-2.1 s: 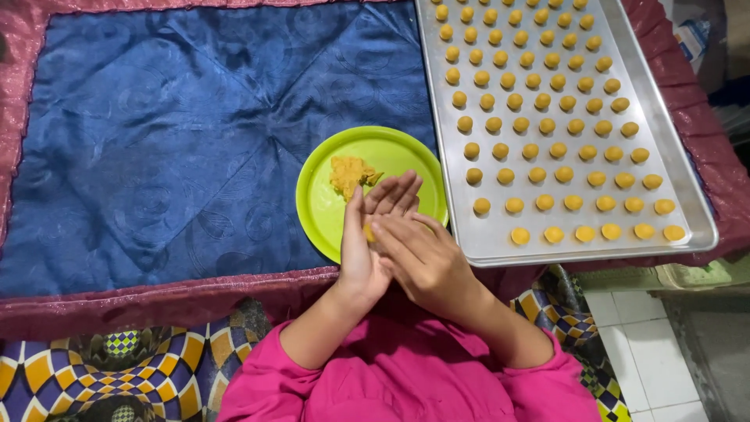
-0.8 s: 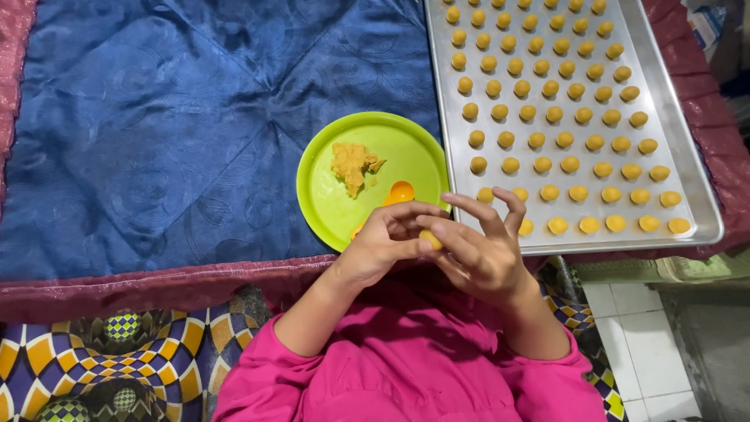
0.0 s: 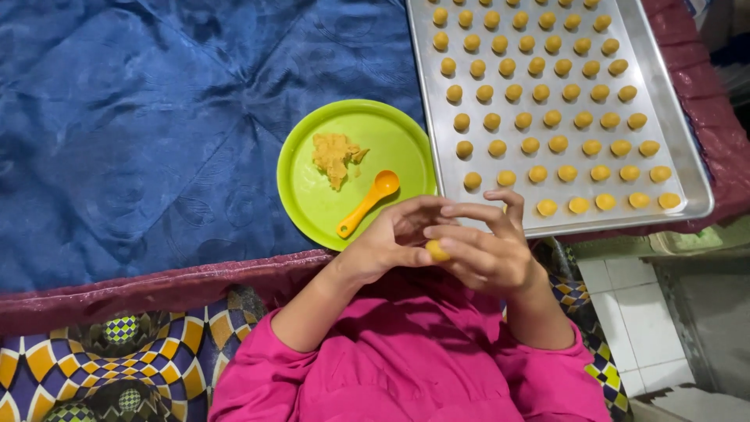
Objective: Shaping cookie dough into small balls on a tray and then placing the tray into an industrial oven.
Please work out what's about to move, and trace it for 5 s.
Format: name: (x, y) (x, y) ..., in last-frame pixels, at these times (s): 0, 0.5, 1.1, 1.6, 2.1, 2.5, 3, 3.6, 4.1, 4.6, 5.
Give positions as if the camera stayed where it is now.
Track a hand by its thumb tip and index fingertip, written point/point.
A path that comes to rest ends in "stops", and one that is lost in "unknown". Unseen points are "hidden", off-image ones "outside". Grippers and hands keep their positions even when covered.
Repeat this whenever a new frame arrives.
small yellow dough ball: (437, 250) (500, 204) (470, 217) stops
green plastic plate: (356, 176) (356, 176) (356, 176) (356, 176) (354, 178) (334, 162) (299, 115) (296, 115) (299, 109) stops
left hand: (430, 257)/(449, 203) (410, 238)/(439, 190) (393, 238)/(425, 185) (313, 191)/(312, 170) (281, 176)/(272, 164) (260, 176)/(253, 162) (256, 183)/(230, 141) (253, 185)/(233, 141) (249, 185)/(228, 144) (339, 178)/(351, 158) (425, 165)/(420, 162)
right hand: (433, 251)/(436, 236) (494, 217)/(493, 192) (489, 224)/(489, 193) (487, 230)/(481, 203) (412, 239)/(406, 230) (396, 216)/(388, 215) (340, 201)/(346, 165) (336, 196)/(341, 165) (334, 197)/(334, 163) (377, 210)/(363, 176) (602, 133)/(610, 110)

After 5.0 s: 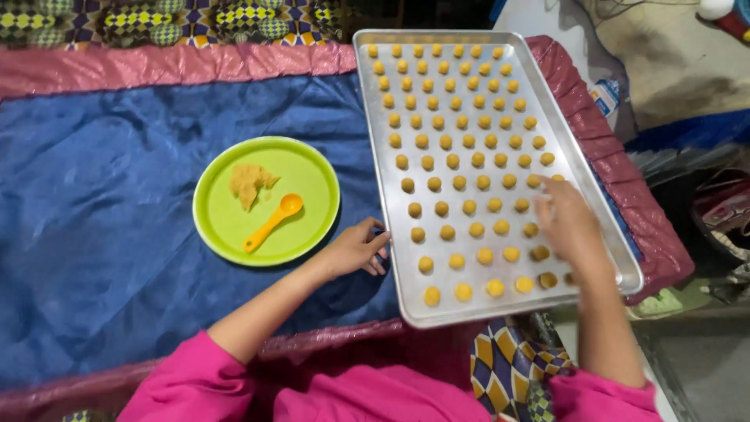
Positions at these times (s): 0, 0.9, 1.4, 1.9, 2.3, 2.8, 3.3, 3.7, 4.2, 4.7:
metal baking tray with dough balls: (480, 164) (479, 140) (475, 143) (479, 167) (475, 147) (452, 128) (371, 116) (345, 112) (280, 131) (160, 153)
left hand: (387, 237)/(384, 233) (372, 212)/(371, 207) (371, 216)/(369, 212) (383, 207)/(372, 211) (379, 200)/(368, 201) (340, 182)/(334, 176) (268, 190)/(263, 190) (250, 197)/(246, 201) (188, 231)/(186, 235) (63, 259)/(64, 263)
right hand: (535, 202)/(538, 183) (579, 195)/(582, 192) (576, 202)/(580, 199) (576, 214)/(578, 214) (571, 210)/(570, 207) (547, 223)/(546, 220) (499, 210)/(501, 212) (480, 185)/(482, 188) (442, 173)/(441, 171) (382, 200)/(385, 201)

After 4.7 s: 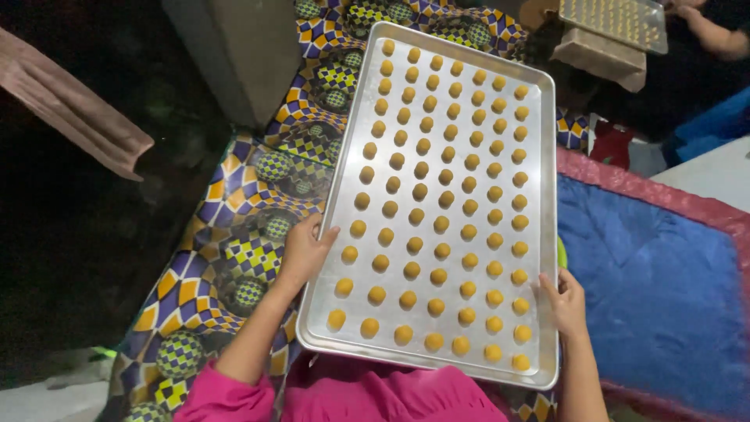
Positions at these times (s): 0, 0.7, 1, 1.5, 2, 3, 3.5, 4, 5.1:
metal baking tray with dough balls: (442, 199) (411, 182) (401, 176) (391, 169) (360, 133) (394, 70) (415, 52) (464, 55) (428, 22)
left hand: (338, 228)/(334, 229) (301, 212)/(300, 214) (287, 198)/(284, 202) (272, 169)/(271, 169) (236, 128)/(235, 129) (302, 64)/(301, 65) (323, 47)/(322, 46) (382, 53)/(380, 52) (353, 43)/(349, 47)
right hand: (540, 274)/(542, 275) (506, 256)/(509, 257) (489, 252)/(492, 256) (463, 251)/(466, 258) (430, 208)/(432, 212) (476, 108)/(478, 110) (500, 99)/(500, 101) (569, 92)/(568, 95) (537, 38)/(537, 42)

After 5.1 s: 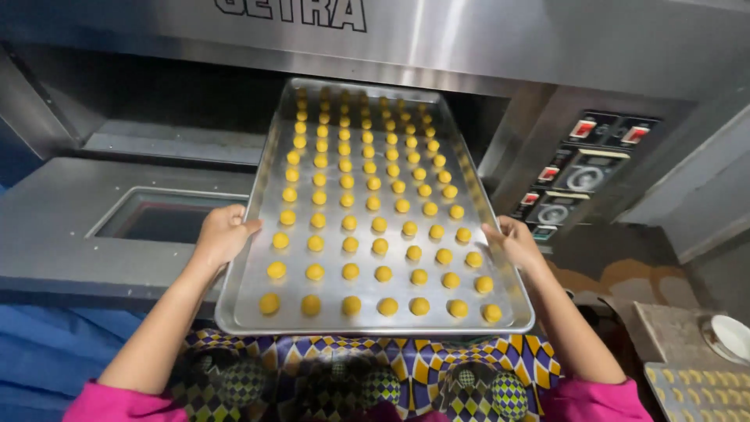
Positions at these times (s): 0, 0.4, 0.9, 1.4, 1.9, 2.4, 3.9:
metal baking tray with dough balls: (370, 190) (335, 181) (340, 184) (290, 192) (268, 209) (259, 149) (396, 31)
steel oven door with window: (199, 223) (199, 223) (199, 223) (199, 223) (199, 223) (199, 223) (262, 161)
left hand: (262, 226)/(256, 229) (223, 218)/(218, 224) (231, 213)/(221, 223) (243, 278)/(244, 272) (255, 331)/(272, 315) (243, 205)/(251, 197) (267, 253)/(286, 244)
right hand: (482, 232)/(483, 235) (438, 208)/(442, 211) (430, 204)/(438, 210) (344, 280)/(335, 265) (308, 309)/(307, 309) (292, 194)/(282, 193) (383, 275)/(372, 266)

